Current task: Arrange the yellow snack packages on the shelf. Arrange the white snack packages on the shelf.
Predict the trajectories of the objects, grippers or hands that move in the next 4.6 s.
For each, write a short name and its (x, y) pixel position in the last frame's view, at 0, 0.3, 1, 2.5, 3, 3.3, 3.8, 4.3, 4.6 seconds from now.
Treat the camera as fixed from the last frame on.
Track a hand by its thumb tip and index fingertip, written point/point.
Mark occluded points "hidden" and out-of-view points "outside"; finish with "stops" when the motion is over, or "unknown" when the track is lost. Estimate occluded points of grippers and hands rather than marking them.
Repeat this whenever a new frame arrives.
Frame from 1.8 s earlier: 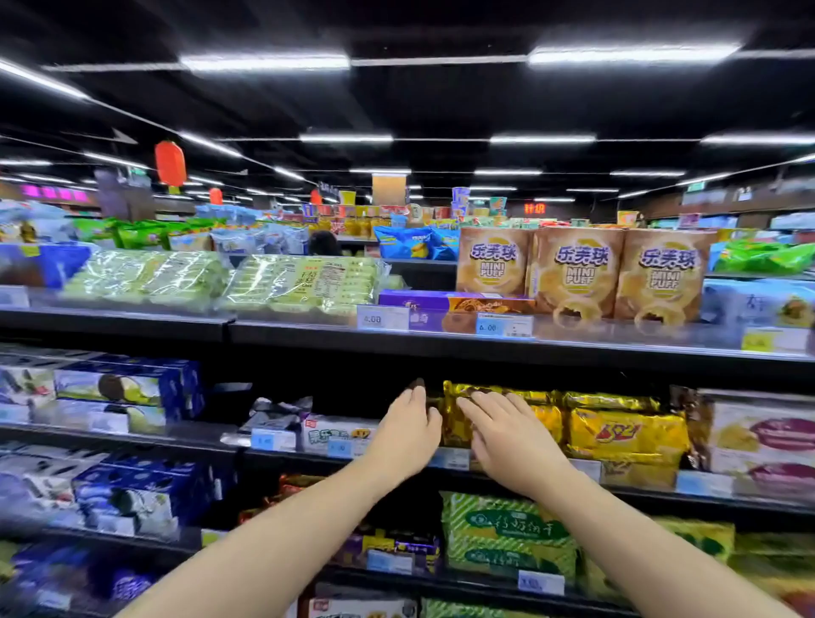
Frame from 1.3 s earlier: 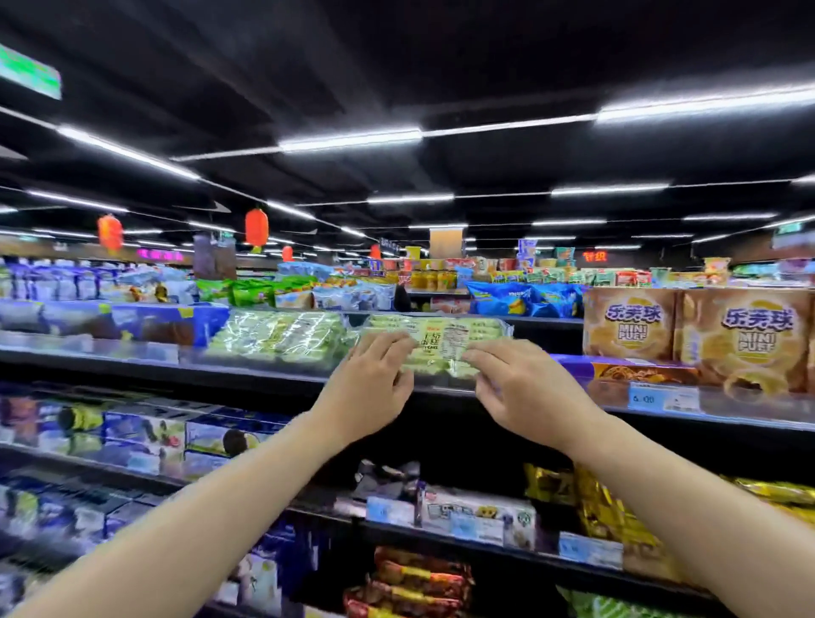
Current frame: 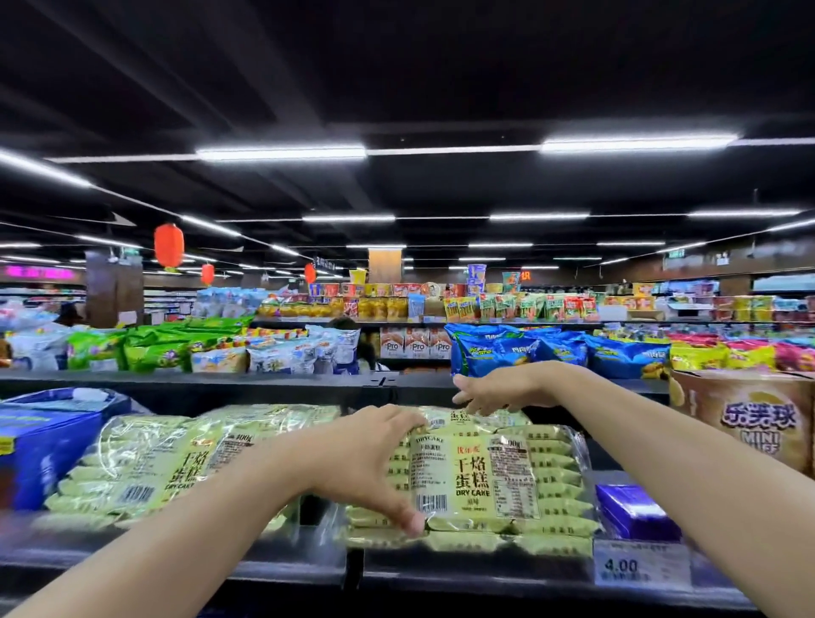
pale green dry cake bag: (185, 461) (185, 461) (185, 461) (206, 469) (214, 469) (220, 471) (202, 475) (173, 487) (158, 475)
left hand: (426, 534)/(434, 414) (425, 536)/(435, 416) (426, 529)/(431, 409) (187, 525)/(235, 410) (182, 526)/(233, 408) (186, 524)/(230, 408) (184, 520)/(225, 401) (259, 481)/(283, 405) (397, 467)/(400, 406)
right hand: (453, 375)/(457, 398) (452, 396)/(462, 420) (452, 415)/(466, 455) (272, 384)/(300, 407) (249, 421)/(274, 443) (258, 436)/(266, 446) (238, 420)/(260, 439) (305, 397)/(314, 413) (437, 420)/(461, 434)

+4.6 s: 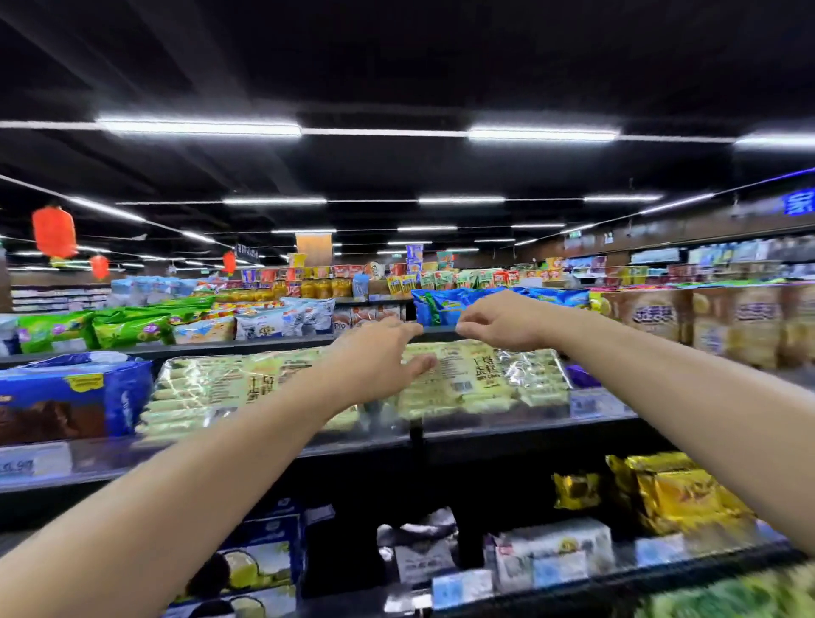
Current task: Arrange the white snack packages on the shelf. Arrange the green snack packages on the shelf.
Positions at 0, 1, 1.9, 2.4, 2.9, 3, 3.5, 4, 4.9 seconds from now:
left hand: (438, 357)/(423, 324) outside outside outside outside outside outside outside outside
right hand: (455, 328)/(468, 340) outside outside outside outside outside outside outside outside

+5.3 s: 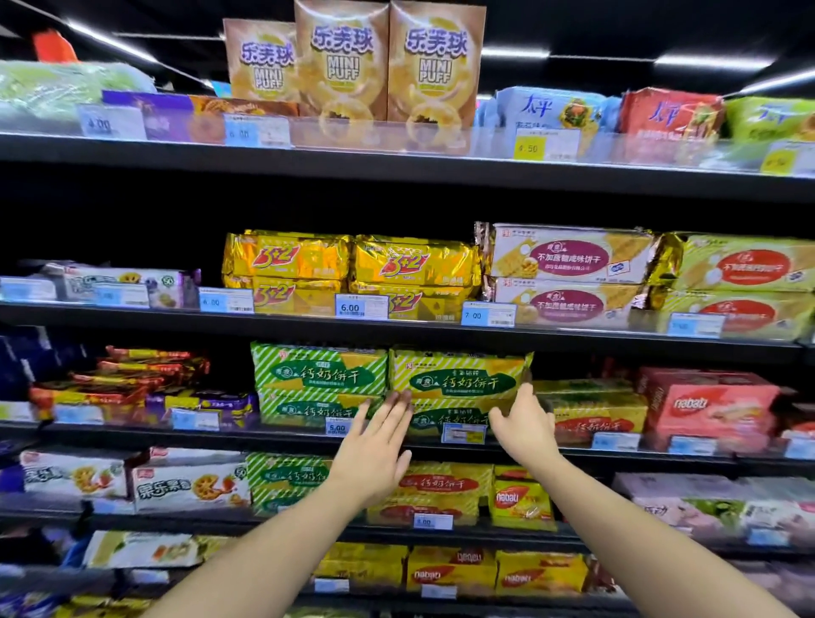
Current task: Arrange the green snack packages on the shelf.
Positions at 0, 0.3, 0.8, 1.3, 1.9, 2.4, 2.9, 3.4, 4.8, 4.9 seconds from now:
left hand: (412, 449)/(407, 401) (415, 458)/(406, 407) (414, 458)/(399, 405) (405, 455)/(393, 406) (318, 432)/(296, 395) (312, 492)/(306, 450) (288, 521)/(275, 490) (288, 534)/(273, 493) (402, 509)/(380, 475) (403, 507)/(387, 471)
right hand: (495, 409)/(515, 400) (502, 408)/(525, 393) (502, 415)/(513, 407) (502, 418)/(512, 408) (431, 453)/(447, 405) (385, 506)/(378, 456) (366, 551)/(362, 503) (355, 540)/(354, 494) (473, 505)/(479, 494) (474, 506)/(480, 494)

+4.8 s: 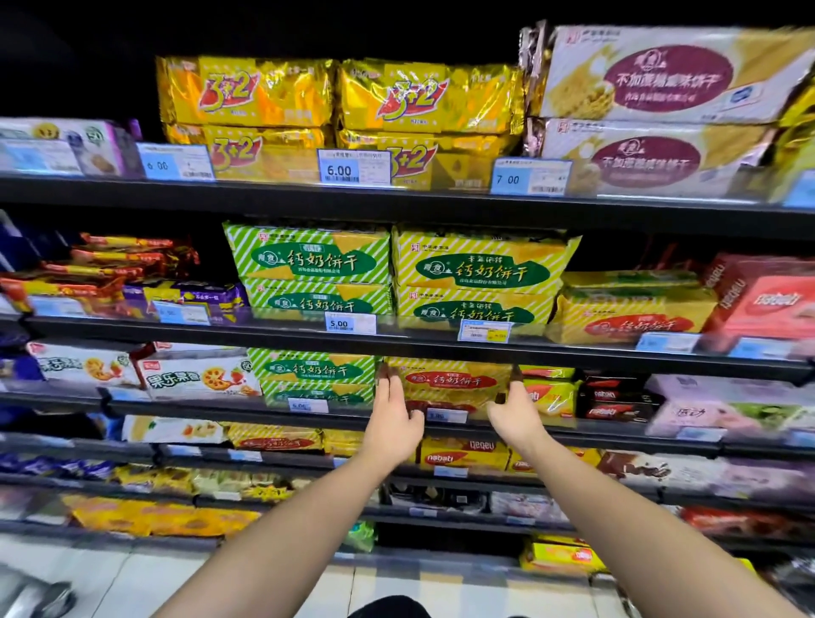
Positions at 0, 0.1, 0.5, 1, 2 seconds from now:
green striped biscuit pack: (313, 367) (313, 367) (313, 367) (313, 367) (294, 360)
left hand: (414, 406)/(391, 372) (415, 404)/(399, 368) (404, 411)/(395, 373) (330, 415)/(304, 387) (282, 395)/(260, 378)
right hand: (491, 404)/(498, 393) (491, 405)/(498, 393) (482, 411)/(487, 398) (462, 423)/(471, 402) (389, 424)/(389, 398)

